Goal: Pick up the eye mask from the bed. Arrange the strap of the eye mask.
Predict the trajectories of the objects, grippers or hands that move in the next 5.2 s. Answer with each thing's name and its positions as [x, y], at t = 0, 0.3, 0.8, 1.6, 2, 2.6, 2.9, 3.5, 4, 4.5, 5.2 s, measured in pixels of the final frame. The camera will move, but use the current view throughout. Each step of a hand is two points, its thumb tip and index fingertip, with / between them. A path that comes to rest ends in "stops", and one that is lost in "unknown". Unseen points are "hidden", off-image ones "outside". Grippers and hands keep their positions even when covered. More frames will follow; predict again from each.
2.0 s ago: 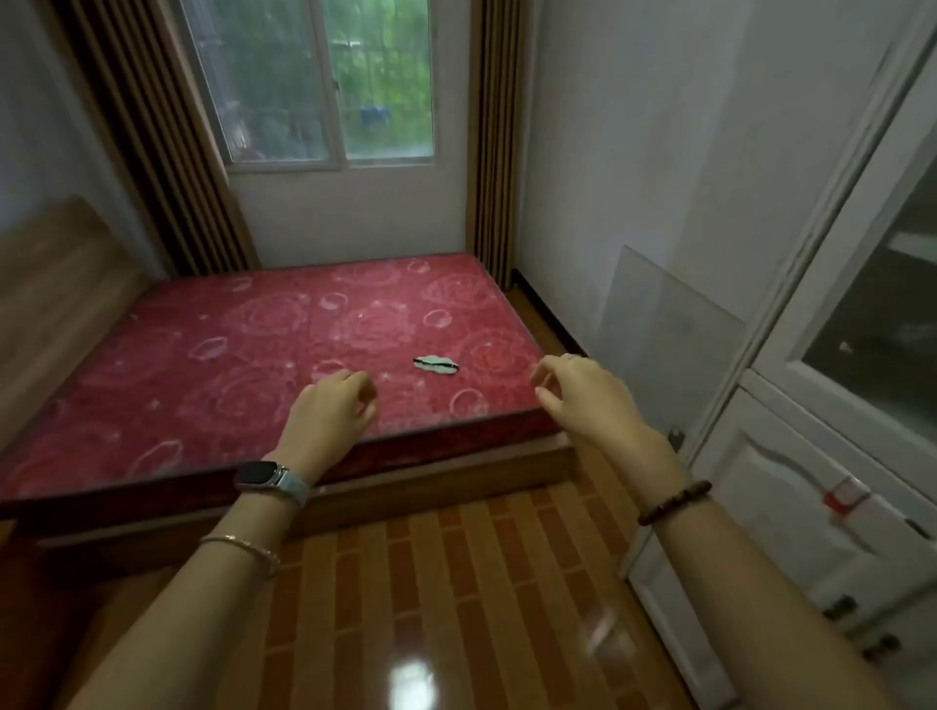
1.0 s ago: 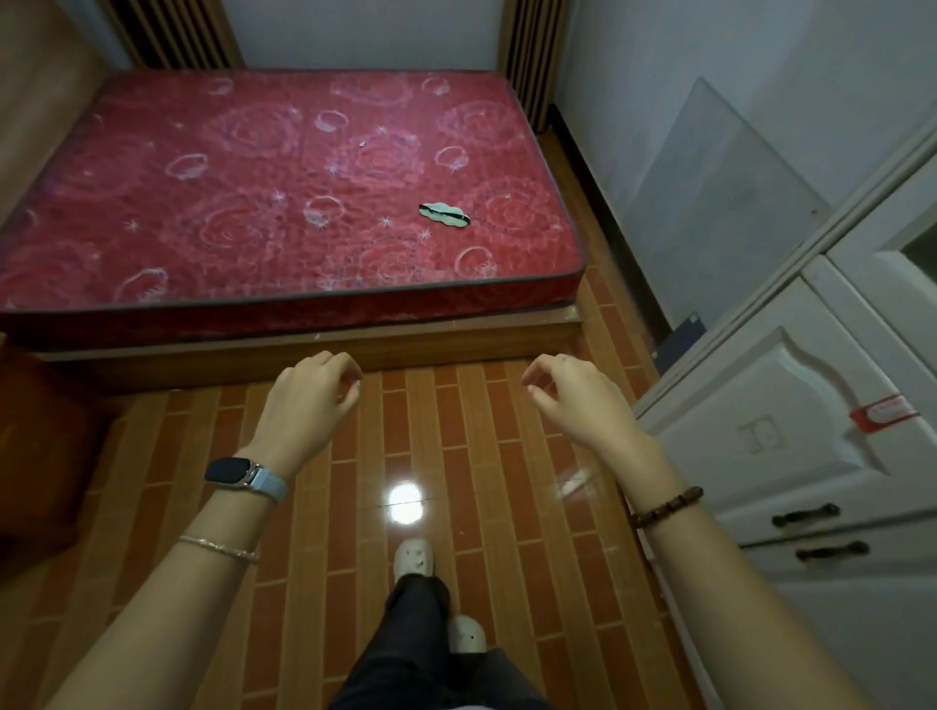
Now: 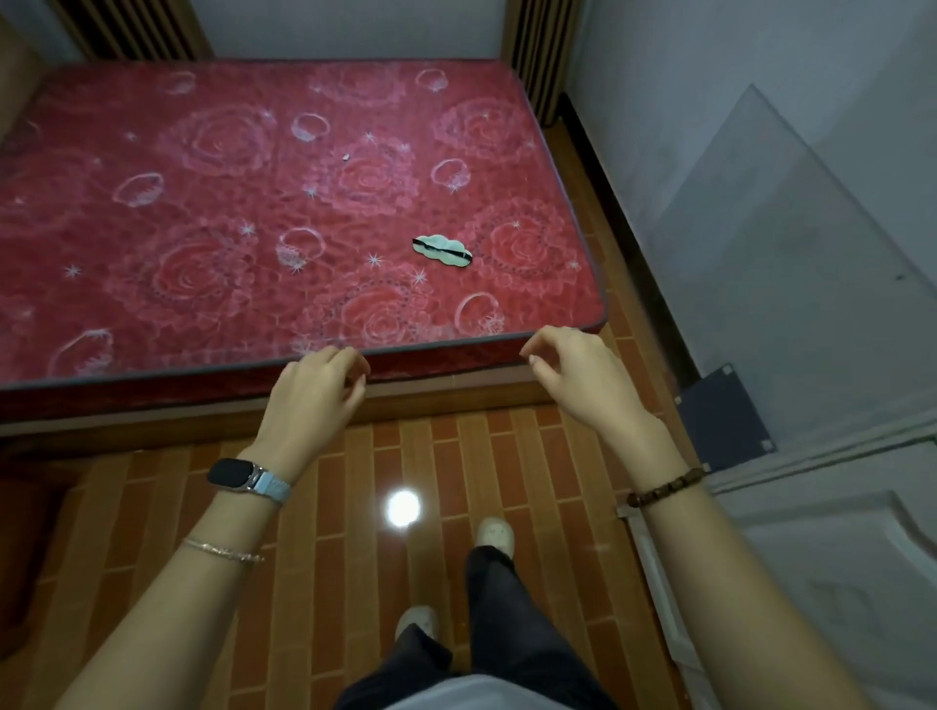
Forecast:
mint green eye mask with black strap: [442, 250] [442, 250] [442, 250] [442, 250] [442, 250] [441, 249] [438, 235] [431, 122] [428, 91] [448, 76] [426, 66]
left hand: [357, 379]/[360, 375] [407, 314]/[406, 310] [408, 237]/[409, 233] [410, 202]/[411, 202] [431, 241]/[433, 232] [439, 266]/[439, 252] [443, 245]/[436, 233] [413, 91]/[428, 103] [425, 83]/[418, 69] [429, 52]/[443, 57] [424, 60]/[435, 67]
right hand: [534, 357]/[526, 353] [559, 281]/[552, 279] [524, 208]/[518, 210] [495, 177]/[489, 177] [473, 229]/[474, 224] [456, 252]/[460, 249] [454, 239]/[451, 234] [455, 144]/[444, 126] [460, 101]/[448, 78] [453, 66]/[464, 66] [457, 51]/[465, 38]

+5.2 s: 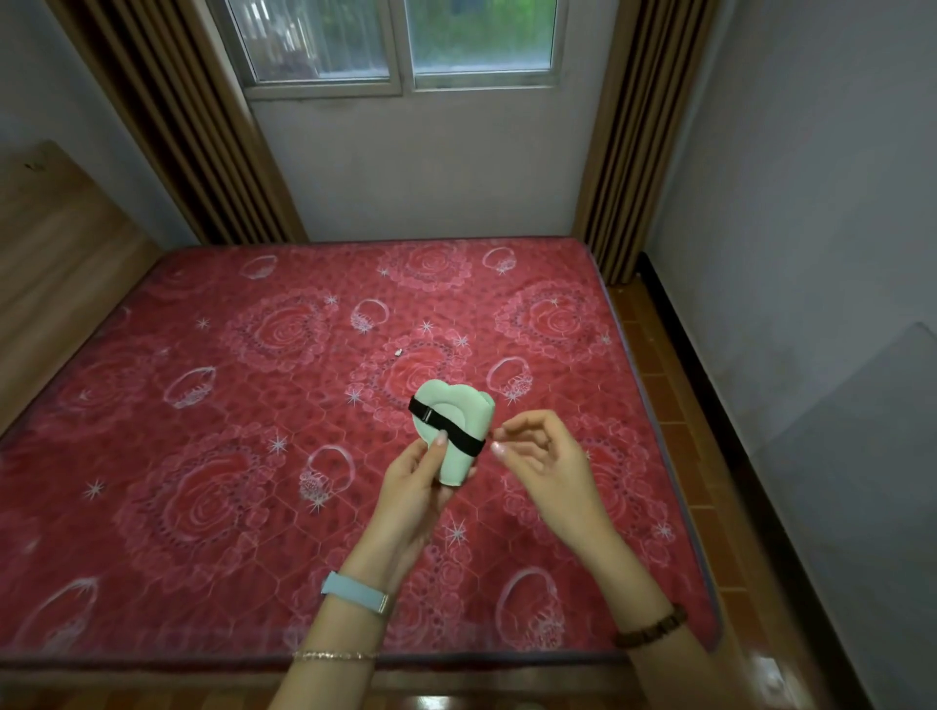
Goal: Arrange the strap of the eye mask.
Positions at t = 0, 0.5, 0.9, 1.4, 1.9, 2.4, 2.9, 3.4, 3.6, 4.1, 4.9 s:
mint green eye mask with black strap: [452, 426] [456, 438] [412, 478] [422, 481] [407, 486] [387, 468] [418, 483] [420, 469] [428, 479] [424, 456] [456, 478]
left hand: [446, 437]/[463, 439] [450, 451]/[451, 433] [412, 480]/[407, 458] [414, 486]/[422, 467] [406, 491]/[411, 477] [384, 462]/[373, 439] [418, 473]/[405, 444] [410, 474]/[404, 457] [426, 479]/[418, 460] [431, 451]/[411, 439] [467, 490]/[452, 450]
right hand: [492, 448]/[505, 430] [497, 477]/[502, 471] [551, 466]/[552, 467] [525, 477]/[505, 479] [539, 491]/[548, 477] [519, 461]/[506, 467] [527, 421]/[522, 417] [547, 414]/[524, 445] [551, 406]/[513, 423] [480, 443]/[466, 430] [476, 456]/[476, 431]

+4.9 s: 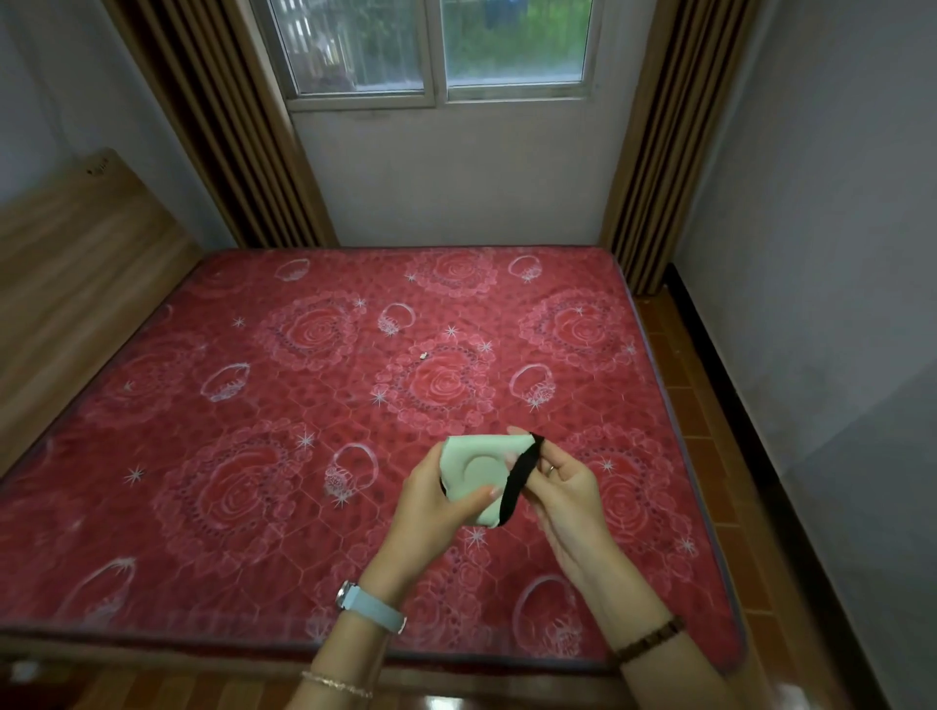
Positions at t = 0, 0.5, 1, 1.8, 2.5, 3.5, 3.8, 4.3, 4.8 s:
mint green eye mask with black strap: [485, 473] [494, 486] [482, 457] [484, 467] [468, 451] [485, 443] [474, 448] stops
left hand: [495, 486]/[481, 447] [506, 498]/[496, 464] [488, 478]/[479, 485] [464, 481]/[466, 485] [457, 450]/[461, 440] [436, 438]/[476, 438] [460, 447]/[474, 439] [457, 466]/[467, 449] [462, 459]/[460, 442]
right hand: [506, 451]/[505, 429] [493, 468]/[503, 452] [491, 473]/[514, 450] [525, 441]/[504, 453] [485, 483]/[492, 493] [512, 462]/[510, 435] [511, 482]/[502, 446] [525, 450]/[534, 461] [508, 453]/[514, 438]

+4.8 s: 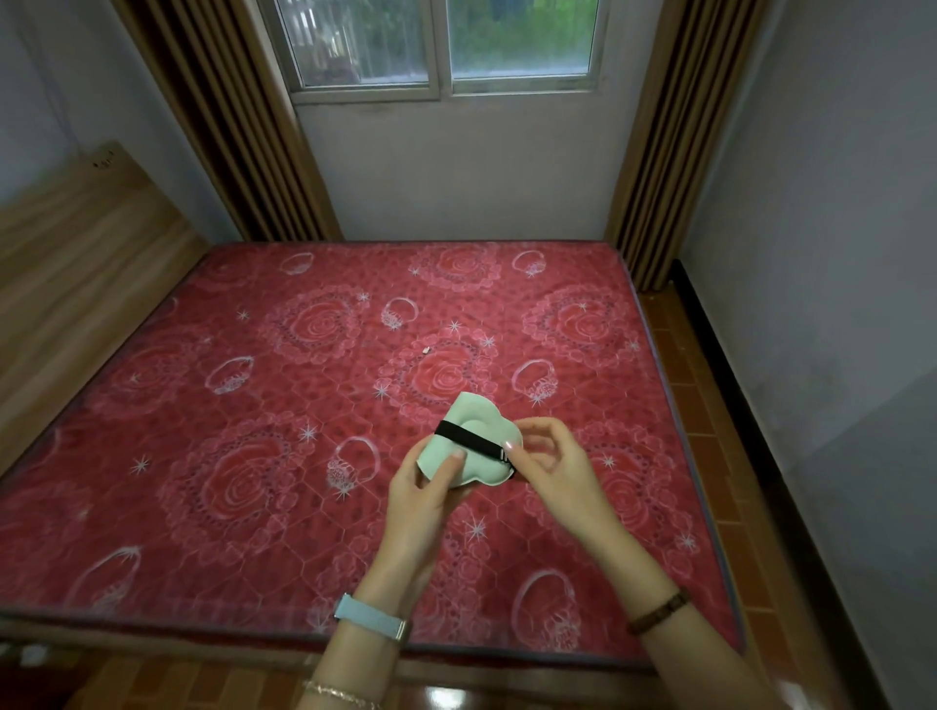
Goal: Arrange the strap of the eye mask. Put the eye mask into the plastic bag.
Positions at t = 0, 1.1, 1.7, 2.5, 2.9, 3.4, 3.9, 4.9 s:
mint green eye mask with black strap: [470, 441] [281, 621] outside outside outside outside outside outside
left hand: [460, 453]/[459, 436] [276, 637]/[263, 625] outside outside outside outside outside outside
right hand: [506, 448]/[512, 432] [303, 601]/[301, 580] outside outside outside outside outside outside

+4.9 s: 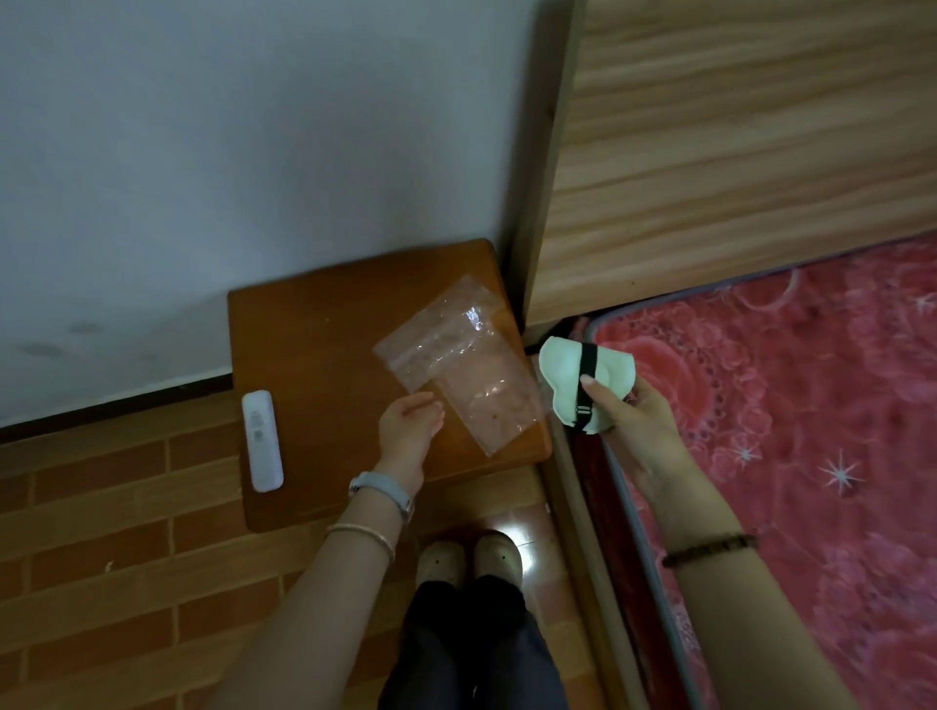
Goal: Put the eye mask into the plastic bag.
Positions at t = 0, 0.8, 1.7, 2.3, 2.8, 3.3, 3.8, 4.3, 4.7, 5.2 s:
mint green eye mask with black strap: [586, 382] [585, 383] [717, 227] hidden hidden hidden hidden hidden hidden hidden
clear plastic bag: [466, 365] [464, 368] [477, 298] hidden hidden hidden hidden hidden hidden hidden
left hand: [441, 409]/[435, 398] [463, 383]/[455, 384] [379, 183]/[369, 180] unknown
right hand: [584, 384]/[587, 371] [582, 383]/[585, 374] [752, 229]/[728, 178] unknown

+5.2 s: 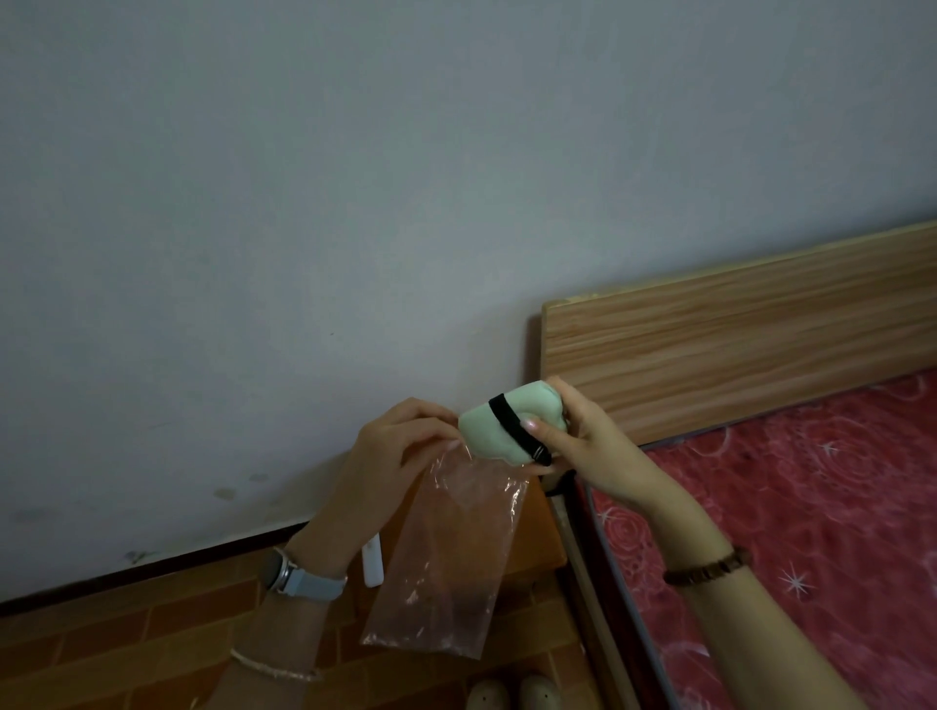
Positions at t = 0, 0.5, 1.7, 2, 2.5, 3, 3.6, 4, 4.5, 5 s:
mint green eye mask with black strap: [512, 423] [508, 441] [502, 446] [505, 461] [492, 480] [500, 488] [492, 494] [486, 492] stops
clear plastic bag: [454, 549] [457, 534] [481, 498] [492, 499] [485, 476] [501, 479] [492, 480] stops
left hand: [450, 439]/[458, 436] [453, 431]/[470, 420] [479, 422]/[482, 395] [494, 451]/[481, 397] [476, 441]/[457, 383] [465, 437]/[443, 383] [450, 446]/[454, 446] [440, 443]/[445, 447] [437, 433]/[441, 439] [421, 436]/[433, 448]
right hand: [524, 417]/[519, 404] [518, 438]/[518, 412] [505, 433]/[497, 400] [504, 431]/[502, 412] [509, 416]/[496, 392] [506, 451]/[500, 433] [511, 425]/[508, 426] [525, 424]/[520, 422] [520, 429]/[509, 418] [521, 420]/[522, 424]

